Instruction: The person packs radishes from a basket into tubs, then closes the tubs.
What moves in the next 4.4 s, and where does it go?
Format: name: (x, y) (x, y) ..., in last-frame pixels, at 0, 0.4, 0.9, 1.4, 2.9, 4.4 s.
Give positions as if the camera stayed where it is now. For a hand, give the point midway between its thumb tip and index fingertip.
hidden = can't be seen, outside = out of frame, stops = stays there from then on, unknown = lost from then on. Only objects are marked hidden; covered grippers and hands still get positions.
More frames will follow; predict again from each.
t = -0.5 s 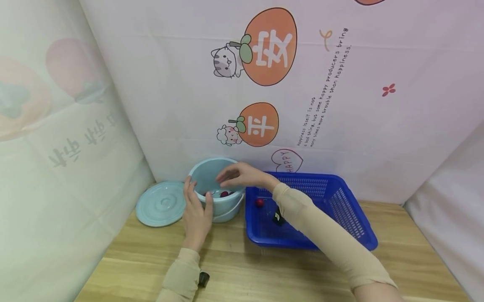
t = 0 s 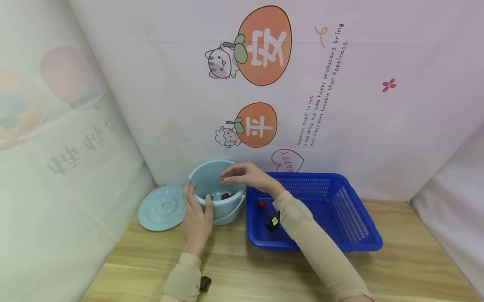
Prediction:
small red radish: (262, 204) (262, 204) (262, 204) (262, 204) (260, 203) (288, 151)
right hand: (228, 180) (234, 178) (277, 177) (280, 185) (263, 205) (291, 151)

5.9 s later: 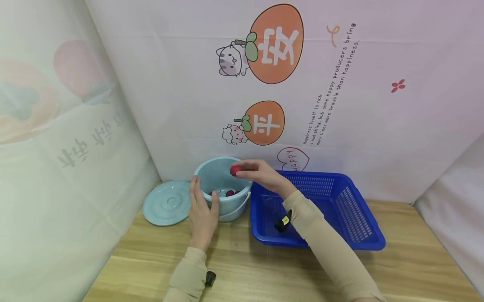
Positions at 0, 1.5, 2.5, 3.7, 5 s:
small red radish: (235, 170) (221, 189) (221, 189) (221, 189) hidden
light blue round tub lid: (169, 203) (169, 203) (170, 200) (161, 205) (203, 166)
left hand: (212, 185) (212, 183) (160, 207) (150, 211) (187, 172)
right hand: (240, 170) (229, 179) (178, 209) (182, 201) (224, 167)

